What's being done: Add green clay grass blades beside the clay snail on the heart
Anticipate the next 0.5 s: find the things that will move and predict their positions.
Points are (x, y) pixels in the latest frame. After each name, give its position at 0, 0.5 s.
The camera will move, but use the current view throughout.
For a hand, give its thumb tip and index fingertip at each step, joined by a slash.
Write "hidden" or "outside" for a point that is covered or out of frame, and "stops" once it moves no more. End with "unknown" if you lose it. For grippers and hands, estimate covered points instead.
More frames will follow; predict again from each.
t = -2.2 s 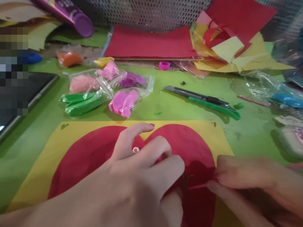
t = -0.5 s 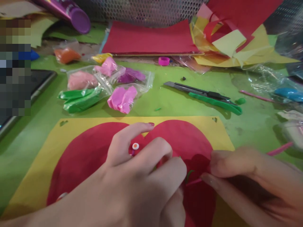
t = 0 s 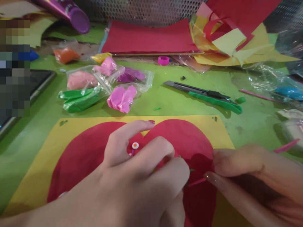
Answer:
left hand: (167, 174)/(170, 187) (171, 183)/(173, 194)

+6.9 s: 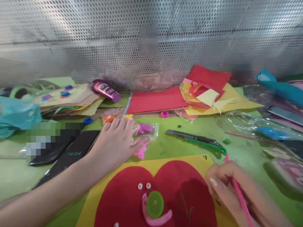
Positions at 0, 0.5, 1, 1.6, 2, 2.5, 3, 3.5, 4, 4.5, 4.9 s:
pink sculpting tool: (238, 192) (239, 184) (237, 176) (175, 136) hidden hidden hidden (177, 150) (173, 141) (177, 142) (179, 143)
bag of green clay: (123, 149) (123, 145) (144, 130) (154, 131) (162, 147) (166, 151) (167, 152) (159, 143) (146, 133) hidden hidden
left hand: (147, 141)/(133, 129) (129, 142)/(126, 134) (136, 133)/(132, 126) (158, 135)/(155, 126) (164, 146)/(160, 137) (171, 152)/(166, 141) (171, 154)/(166, 143) (162, 147)/(156, 135) (153, 143)/(160, 139) (152, 151)/(160, 149) (153, 151)/(160, 151)
right hand: (205, 173)/(209, 179) (211, 159)/(215, 182) (209, 157)/(205, 165) (170, 156)/(170, 141) (175, 150)/(175, 145) (173, 151)/(173, 145) (175, 151)/(176, 144) (183, 142)/(183, 142) (176, 144)/(173, 147) (197, 154)/(174, 145) (201, 158)/(173, 146)

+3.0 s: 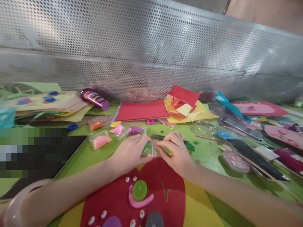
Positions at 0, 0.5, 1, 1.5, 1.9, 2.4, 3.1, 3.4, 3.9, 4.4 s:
pink sculpting tool: hidden (158, 146) (155, 142) (159, 143) (161, 144) (160, 142) (161, 132) (163, 135) (166, 140) (167, 144)
bag of green clay: (150, 149) (144, 145) (133, 135) hidden hidden hidden hidden (133, 138) stops
left hand: (153, 152)/(150, 144) (146, 148)/(142, 138) (139, 143)/(145, 140) (137, 150)/(145, 149) (138, 151)/(145, 151) (137, 152)/(146, 151) (137, 154)/(146, 156) (137, 155)/(147, 156) (135, 155)/(148, 156) (136, 152)/(148, 156)
right hand: (156, 146)/(157, 142) (162, 139)/(162, 140) (157, 144)/(155, 147) (173, 151)/(156, 145) (177, 154)/(156, 147) (164, 145)/(159, 138) (168, 141)/(158, 136) (158, 150)/(157, 134) (165, 141)/(158, 139) (163, 143)/(158, 145)

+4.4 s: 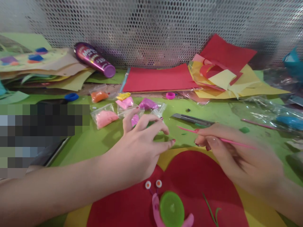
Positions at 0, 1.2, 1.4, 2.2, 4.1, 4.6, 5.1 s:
pink sculpting tool: (218, 138) (198, 157) (197, 157) (208, 146) hidden (236, 153) (227, 102)
left hand: (157, 141)/(173, 147) (156, 142)/(167, 148) (157, 142)/(168, 148) (152, 142)/(165, 146) outside unknown
right hand: (207, 136)/(196, 137) (194, 155)/(184, 157) (195, 154)/(186, 160) (203, 144)/(192, 146) unknown

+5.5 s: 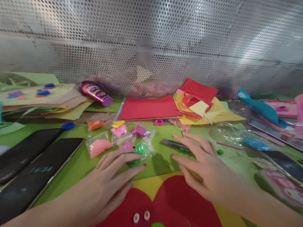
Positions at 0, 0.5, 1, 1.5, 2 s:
pink sculpting tool: (189, 133) (182, 135) stops
left hand: (124, 177)/(147, 169) (124, 178)/(144, 170) (124, 177)/(143, 171) (127, 178)/(142, 179) (125, 177)/(143, 176)
right hand: (184, 160)/(172, 157) (179, 172)/(166, 169) (179, 170)/(167, 170) (178, 170)/(166, 169) (179, 166)/(168, 169)

